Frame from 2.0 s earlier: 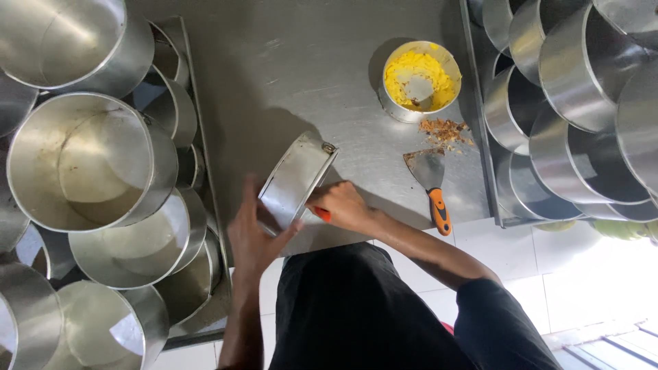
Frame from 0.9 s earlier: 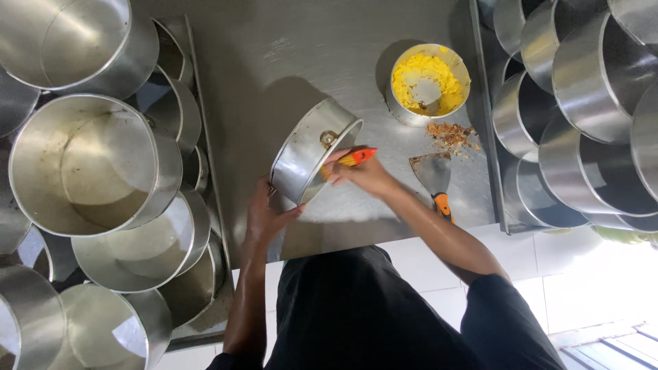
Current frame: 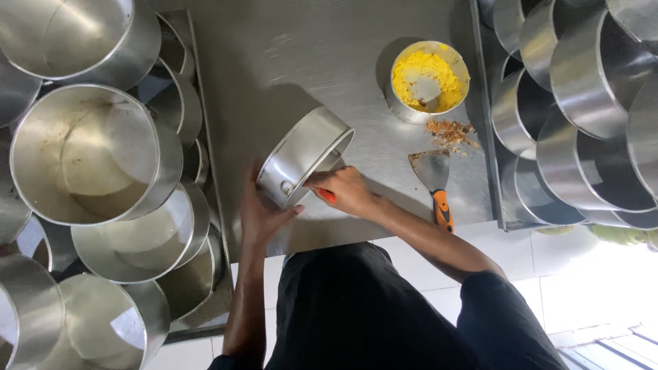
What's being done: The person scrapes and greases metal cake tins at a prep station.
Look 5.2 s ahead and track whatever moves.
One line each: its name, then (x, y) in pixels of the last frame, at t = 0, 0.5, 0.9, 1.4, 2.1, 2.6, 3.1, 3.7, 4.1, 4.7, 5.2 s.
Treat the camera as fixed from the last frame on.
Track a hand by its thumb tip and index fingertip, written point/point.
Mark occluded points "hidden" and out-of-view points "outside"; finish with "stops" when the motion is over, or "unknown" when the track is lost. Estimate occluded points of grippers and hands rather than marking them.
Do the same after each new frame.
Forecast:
round metal cake tin: (305, 158) (313, 148) (303, 143) (311, 147) (313, 145) (308, 145) (310, 146) (304, 143) (311, 146) (313, 146) (328, 163)
orange-handled pastry brush: (321, 191) (334, 179) (316, 175) (353, 154) (315, 171) (312, 165) (326, 174) (326, 185) (313, 172) (318, 123) (316, 153)
left hand: (305, 205)/(258, 162) (304, 200)/(276, 168) (290, 195)/(265, 166) (290, 185)/(256, 154) (293, 193)/(266, 157) (289, 194)/(263, 159) (286, 193)/(264, 158) (281, 193)/(263, 156) (284, 189)/(252, 151) (282, 183)/(267, 152) (286, 176)/(288, 162)
right hand: (314, 190)/(305, 186) (339, 164)/(328, 162) (309, 182)/(302, 176) (352, 161)/(339, 151) (314, 172)/(305, 170) (317, 157)/(308, 157) (329, 185)/(317, 180) (329, 196)/(319, 198) (311, 178)/(301, 172) (322, 119)/(311, 113) (318, 161)/(304, 159)

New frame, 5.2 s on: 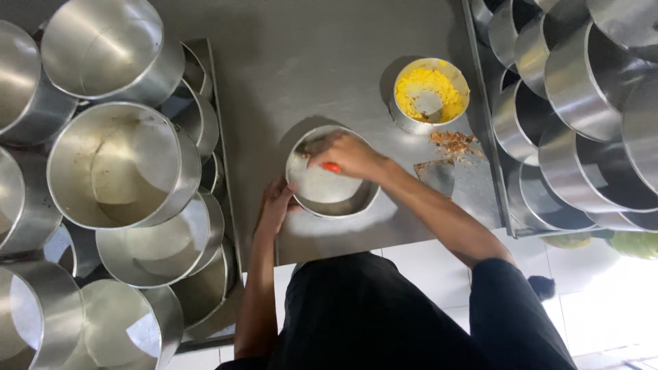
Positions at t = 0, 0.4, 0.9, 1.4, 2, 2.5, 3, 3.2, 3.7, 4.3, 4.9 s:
round metal cake tin: (332, 171) (327, 173) (330, 177) (331, 182) (334, 188) (335, 189) (334, 192) (334, 195) (334, 194) (326, 165) (327, 170)
orange-handled pastry brush: (320, 159) (350, 146) (333, 161) (336, 151) (342, 164) (336, 175) (345, 166) (339, 168) (353, 172) (325, 160) (317, 174)
left hand: (293, 182)/(294, 170) (284, 179)/(284, 166) (284, 179)/(289, 172) (282, 178)/(290, 174) (287, 180)/(294, 179) (286, 178)/(297, 181) (284, 182)/(294, 184) (287, 181)/(295, 181) (288, 185)/(293, 182) (282, 187)/(284, 169) (286, 190)/(281, 170)
right hand: (322, 167)/(309, 165) (344, 156)/(336, 154) (339, 174)/(328, 174) (337, 162)/(327, 163) (342, 175)/(329, 172) (342, 189)/(330, 190) (348, 173)/(335, 176) (346, 174)/(332, 176) (362, 179)/(349, 173) (324, 162)/(316, 156) (315, 175)/(304, 165)

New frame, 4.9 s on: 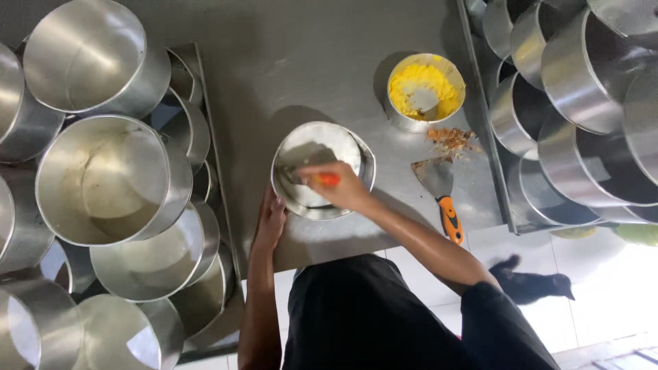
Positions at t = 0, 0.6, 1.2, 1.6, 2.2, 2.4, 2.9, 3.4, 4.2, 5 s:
round metal cake tin: (323, 171) (323, 170) (325, 166) (324, 164) (326, 158) (328, 157) (325, 155) (327, 151) (316, 152) (310, 155)
orange-handled pastry brush: (311, 177) (324, 193) (331, 203) (344, 205) (360, 204) (365, 190) (380, 182) (356, 172) (335, 173) (432, 89)
left hand: (283, 193)/(277, 173) (277, 197)/(275, 171) (280, 192)/(272, 168) (278, 189)/(270, 161) (287, 178)/(279, 149) (289, 173)/(283, 145) (294, 160)/(287, 134) (292, 153)/(286, 130) (280, 159)/(268, 140) (265, 162)/(261, 150)
right hand: (309, 178)/(299, 168) (323, 201)/(309, 194) (335, 215)/(323, 214) (339, 219)/(327, 217) (356, 217)/(347, 219) (364, 201)/(353, 199) (378, 198)/(365, 196) (351, 183)/(341, 176) (349, 184)/(339, 177) (426, 88)/(424, 78)

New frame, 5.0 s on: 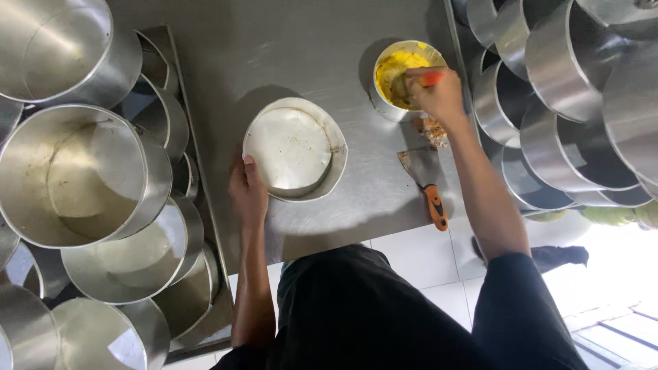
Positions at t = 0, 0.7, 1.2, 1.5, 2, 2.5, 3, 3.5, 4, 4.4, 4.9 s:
round metal cake tin: (295, 149) (300, 154) (303, 156) (305, 156) (305, 154) (306, 159) (312, 165) (312, 169) stops
orange-handled pastry brush: (418, 84) (320, 155) (307, 157) (311, 135) (315, 137) (313, 159) (320, 155) (323, 156) (322, 140) (310, 170) (298, 169)
left hand: (248, 156)/(243, 144) (254, 154)/(258, 147) (255, 157)/(262, 149) (258, 157)/(267, 151) (257, 157)/(263, 151) (259, 156)/(267, 150) stops
right hand: (413, 83)/(411, 73) (325, 158)/(310, 151) (320, 157)/(293, 154) (312, 140)/(301, 134) (320, 146)/(307, 137) (309, 166)/(298, 163) (321, 165)/(311, 163) (324, 166)/(314, 165) (330, 150)/(321, 156) (315, 177)/(300, 177) (298, 175)/(287, 178)

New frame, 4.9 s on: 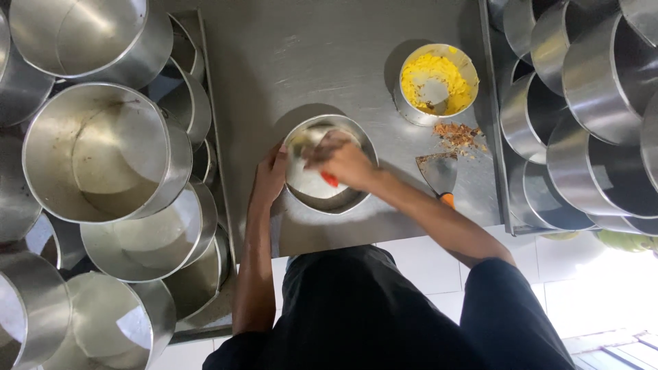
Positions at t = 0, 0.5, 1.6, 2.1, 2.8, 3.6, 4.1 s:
round metal cake tin: (330, 164) (330, 161) (331, 158) (329, 150) stops
orange-handled pastry brush: (316, 161) (355, 144) (325, 146) (327, 129) (340, 150) (322, 152) (326, 161)
right hand: (315, 167)/(304, 169) (356, 153)/(346, 147) (317, 144)/(312, 137) (326, 131)/(320, 119) (346, 165)/(344, 164) (330, 161)/(325, 152) (335, 176)/(336, 165)

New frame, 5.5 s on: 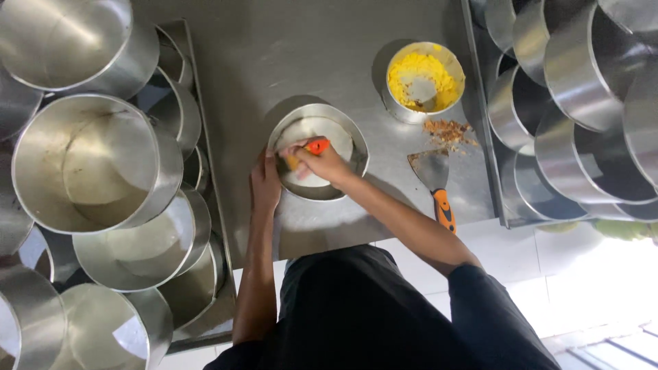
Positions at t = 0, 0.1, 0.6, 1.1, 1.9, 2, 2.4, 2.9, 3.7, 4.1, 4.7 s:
round metal cake tin: (318, 152) (318, 151) (314, 151) (315, 152) (322, 161) (327, 168) (334, 185) (331, 200) stops
orange-handled pastry brush: (303, 152) (305, 157) (320, 149) (318, 151) (323, 149) (335, 145) (333, 209) (350, 196) (349, 233) (335, 192) (323, 200)
left hand: (267, 152)/(272, 142) (269, 152)/(276, 151) (266, 152)/(278, 154) (266, 153)/(273, 147) (273, 154)/(278, 147) (280, 156)/(283, 148) (291, 172)/(290, 161) (295, 177)/(298, 164) (296, 177)/(301, 166) (296, 179)/(302, 165) (294, 176)/(291, 163)
right hand: (295, 149)/(285, 153) (296, 159)/(291, 165) (319, 154)/(309, 155) (324, 160)/(327, 159) (315, 156)/(309, 152) (330, 154)/(326, 147) (331, 216)/(327, 214) (362, 193)/(339, 189) (349, 243)/(338, 242) (342, 195)/(329, 185) (317, 204)/(312, 201)

